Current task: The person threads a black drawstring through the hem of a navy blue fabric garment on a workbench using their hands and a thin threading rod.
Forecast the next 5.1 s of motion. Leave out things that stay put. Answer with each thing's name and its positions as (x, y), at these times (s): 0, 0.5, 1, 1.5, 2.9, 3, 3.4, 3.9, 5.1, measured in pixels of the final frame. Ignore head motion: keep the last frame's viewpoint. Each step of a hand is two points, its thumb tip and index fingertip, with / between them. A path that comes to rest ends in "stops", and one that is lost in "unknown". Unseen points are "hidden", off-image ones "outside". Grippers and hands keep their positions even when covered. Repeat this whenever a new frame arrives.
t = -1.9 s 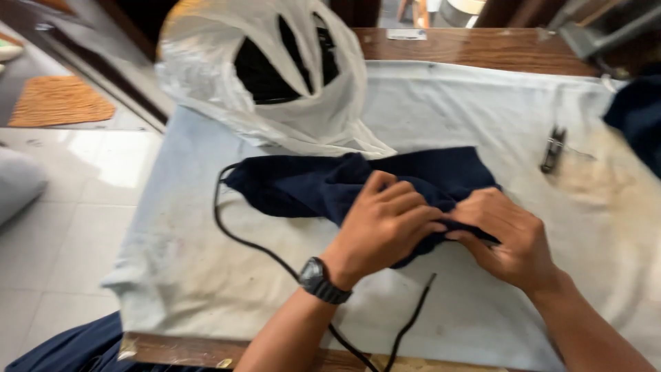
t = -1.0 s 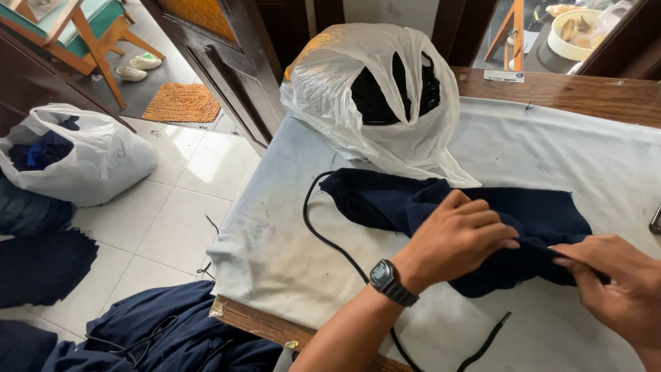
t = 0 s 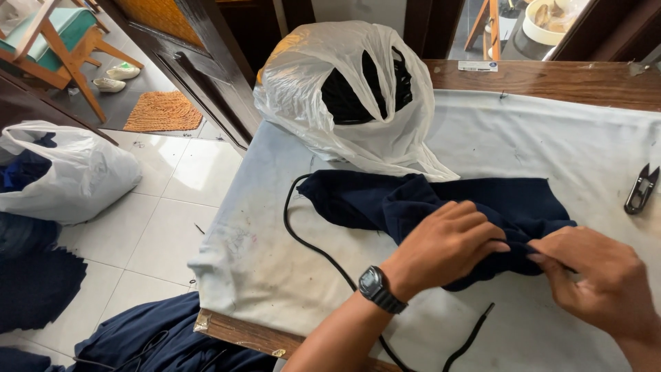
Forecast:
left hand: (507, 246)/(497, 240) (515, 252)/(510, 248) (512, 248)/(501, 234) (514, 246)/(503, 242) (517, 251)/(499, 251) (509, 246)/(490, 243) (507, 245)/(497, 245) (512, 252)/(500, 253) (501, 251)/(496, 247)
right hand: (535, 252)/(532, 248) (519, 262)/(520, 255) (536, 254)/(534, 253) (525, 257)/(526, 252) (524, 257)/(527, 263) (529, 253)/(533, 260) (532, 251)/(532, 242) (524, 255)/(525, 256) (530, 252)/(532, 260)

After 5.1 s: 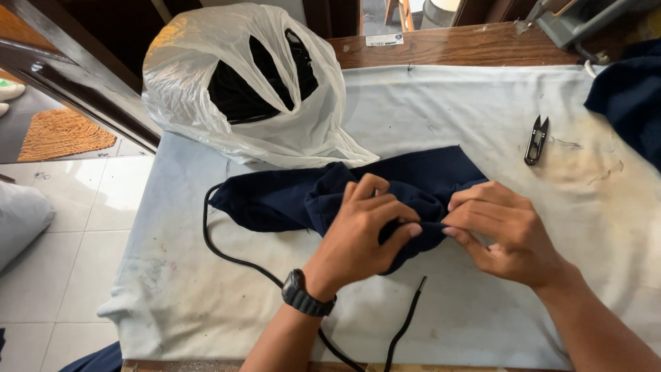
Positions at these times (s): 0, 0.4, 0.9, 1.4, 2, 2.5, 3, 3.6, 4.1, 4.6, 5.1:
navy blue fabric hood: (341, 194) (343, 193) (339, 191) (343, 191) (343, 191) (340, 193) (335, 193) (415, 190) (380, 186) (391, 188) (395, 188)
left hand: (419, 229)/(415, 226) (424, 232)/(419, 229) (416, 230)/(405, 230) (428, 233)/(419, 235) (430, 234)/(418, 239) (428, 234)/(417, 240) (425, 230)/(407, 229) (300, 148)/(271, 169) (432, 227)/(425, 226) (428, 223)/(426, 223) (426, 226)/(424, 225)
right hand: (445, 225)/(448, 232) (437, 227)/(438, 225) (444, 223)/(445, 226) (434, 233)/(436, 227) (440, 228)/(444, 232) (435, 233)/(437, 229) (462, 208)/(458, 218) (654, 122)/(650, 122) (445, 226)/(445, 223) (446, 219)/(446, 216) (442, 225)/(443, 220)

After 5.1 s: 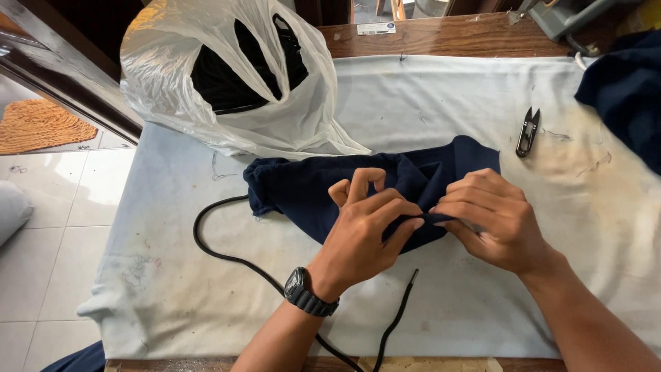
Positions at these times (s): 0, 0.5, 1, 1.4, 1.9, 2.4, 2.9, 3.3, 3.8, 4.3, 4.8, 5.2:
left hand: (419, 219)/(417, 218) (425, 221)/(421, 225) (420, 218)/(411, 220) (431, 227)/(417, 227) (426, 225)/(413, 234) (432, 228)/(419, 235) (428, 228)/(423, 229) (429, 227)/(417, 234) (428, 225)/(418, 222) (427, 221)/(413, 227) (419, 221)/(409, 221) (429, 227)/(419, 230)
right hand: (435, 217)/(436, 212) (428, 224)/(432, 217) (436, 210)/(437, 211) (434, 215)/(435, 221) (432, 219)/(435, 225) (433, 220)/(432, 224) (435, 219)/(438, 222) (434, 221)/(435, 221) (450, 208)/(448, 218) (431, 221)/(438, 223) (449, 203)/(452, 216) (439, 214)/(438, 220)

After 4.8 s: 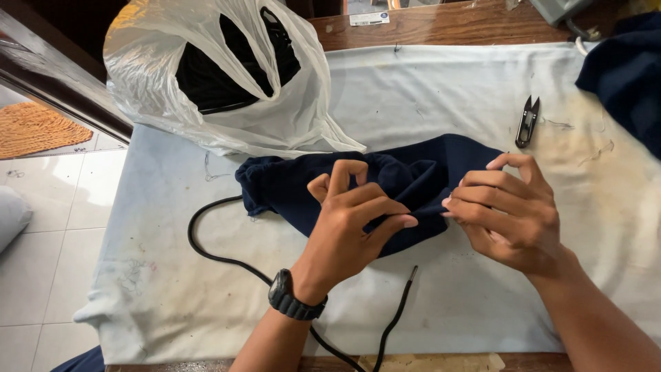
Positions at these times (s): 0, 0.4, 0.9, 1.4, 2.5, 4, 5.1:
navy blue fabric hood: (377, 178) (387, 176) (382, 172) (381, 174) (361, 171) (340, 182) (342, 182)
left hand: (415, 219)/(405, 219) (426, 224)/(417, 228) (419, 225)/(406, 230) (418, 222)/(406, 223) (423, 219)/(423, 219) (422, 222)/(410, 228) (422, 221)/(417, 218)
right hand: (447, 200)/(450, 213) (436, 211)/(435, 217) (436, 207)/(444, 218) (437, 209)/(440, 218) (436, 222)/(427, 206) (433, 224)/(433, 223) (448, 204)/(451, 206)

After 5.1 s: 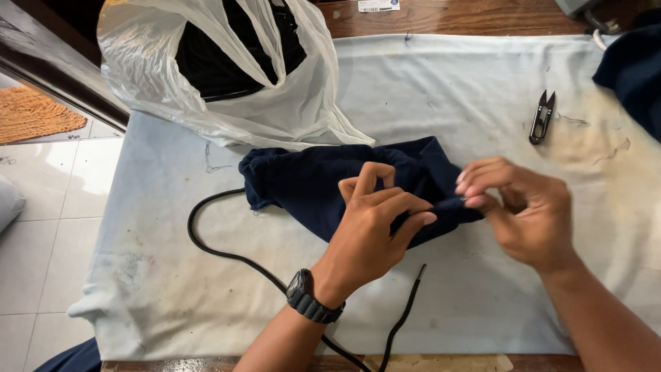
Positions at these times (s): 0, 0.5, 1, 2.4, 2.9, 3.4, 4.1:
navy blue fabric hood: (351, 176) (405, 184) (398, 194) (403, 194) (392, 196) (435, 237) outside
black drawstring: (238, 256) (239, 258) (238, 258) (338, 285) (348, 355) (348, 355) outside
left hand: (435, 218)/(429, 215) (419, 200)/(400, 211) (407, 196)/(384, 205) (385, 183)/(354, 197) (408, 201)/(367, 209) (426, 304)/(374, 268) outside
right hand: (463, 201)/(465, 203) (642, 121)/(638, 122) (634, 104)/outside (548, 151)/(536, 150) (589, 133)/(587, 90) (496, 291)/(509, 263) outside

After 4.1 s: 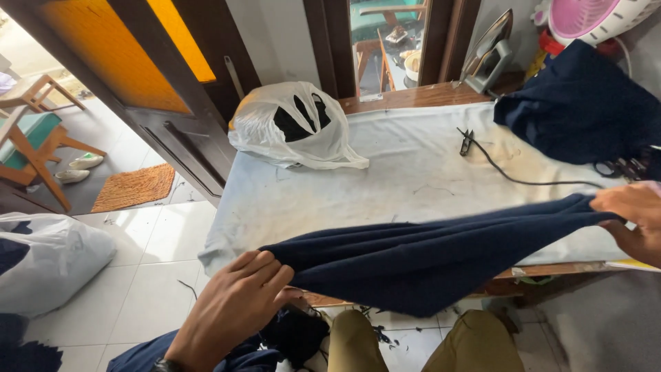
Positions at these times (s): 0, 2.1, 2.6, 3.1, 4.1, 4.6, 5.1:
navy blue fabric hood: hidden hidden hidden outside (410, 335) (411, 197) (401, 186)

